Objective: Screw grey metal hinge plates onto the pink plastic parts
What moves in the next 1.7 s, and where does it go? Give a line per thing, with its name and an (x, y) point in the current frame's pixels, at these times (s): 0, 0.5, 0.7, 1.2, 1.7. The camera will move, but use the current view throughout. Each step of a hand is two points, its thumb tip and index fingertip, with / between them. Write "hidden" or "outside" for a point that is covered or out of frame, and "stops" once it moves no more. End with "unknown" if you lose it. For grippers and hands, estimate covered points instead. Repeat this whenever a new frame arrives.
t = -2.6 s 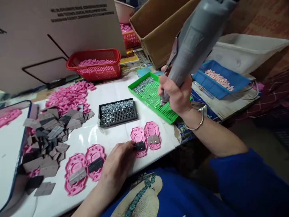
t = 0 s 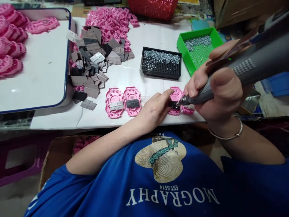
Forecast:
grey electric screwdriver: (246, 66) hidden hidden outside outside
left hand: (168, 107)/(175, 92) (168, 106)/(175, 93) (168, 107)/(178, 95) (172, 113)/(181, 107) (172, 113)/(182, 106)

